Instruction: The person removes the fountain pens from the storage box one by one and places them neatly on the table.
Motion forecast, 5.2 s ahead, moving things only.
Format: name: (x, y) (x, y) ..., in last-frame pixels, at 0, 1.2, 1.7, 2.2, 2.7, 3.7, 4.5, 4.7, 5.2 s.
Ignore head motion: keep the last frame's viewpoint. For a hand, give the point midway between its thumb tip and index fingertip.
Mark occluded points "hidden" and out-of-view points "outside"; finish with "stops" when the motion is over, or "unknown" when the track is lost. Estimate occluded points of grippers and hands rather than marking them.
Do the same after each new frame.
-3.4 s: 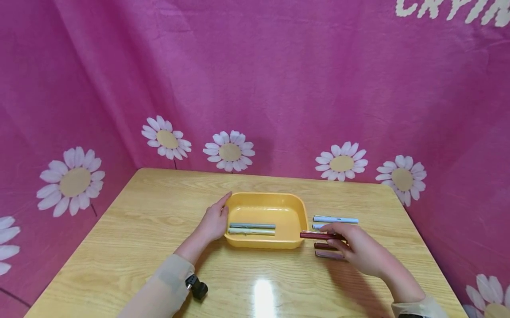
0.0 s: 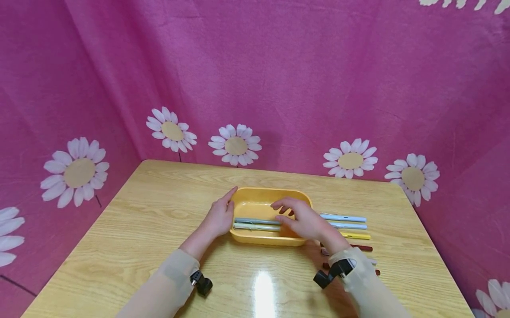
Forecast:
gray-green fountain pen: (257, 221) (257, 221) (253, 219) (257, 212) (264, 211) (297, 217) (329, 236) (336, 245) (346, 268)
right hand: (277, 210) (259, 216) (260, 216) (263, 212) (270, 211) (299, 219) (324, 236) (332, 244) (343, 266)

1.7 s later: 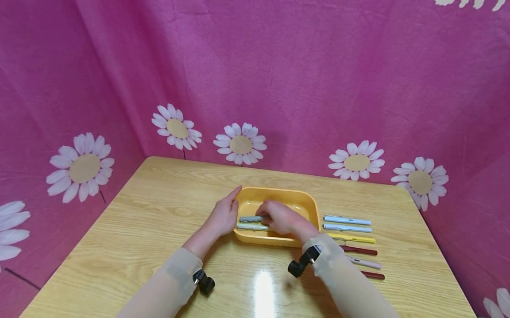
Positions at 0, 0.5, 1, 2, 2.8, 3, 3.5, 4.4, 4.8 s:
gray-green fountain pen: (257, 219) (262, 212) (269, 212) (305, 219) (339, 240) (347, 250) (357, 275) (363, 291) (363, 291)
right hand: (264, 216) (267, 212) (274, 211) (303, 220) (330, 239) (338, 247) (347, 269) (349, 279) (349, 275)

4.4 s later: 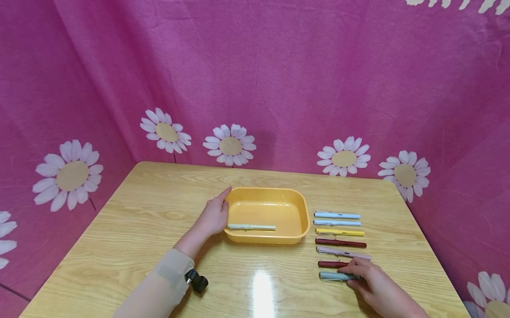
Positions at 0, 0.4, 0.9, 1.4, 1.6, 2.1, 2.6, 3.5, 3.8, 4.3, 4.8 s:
pale mint-green fountain pen: (252, 227) (252, 227) (252, 227) (252, 227) (252, 227) (252, 227) (252, 227) (247, 224) (251, 218) (259, 214) (282, 222)
right hand: (340, 272) (339, 268) (327, 247) (313, 221) (306, 215) (282, 211) (258, 215) (255, 222) (259, 217) (267, 213) (290, 222)

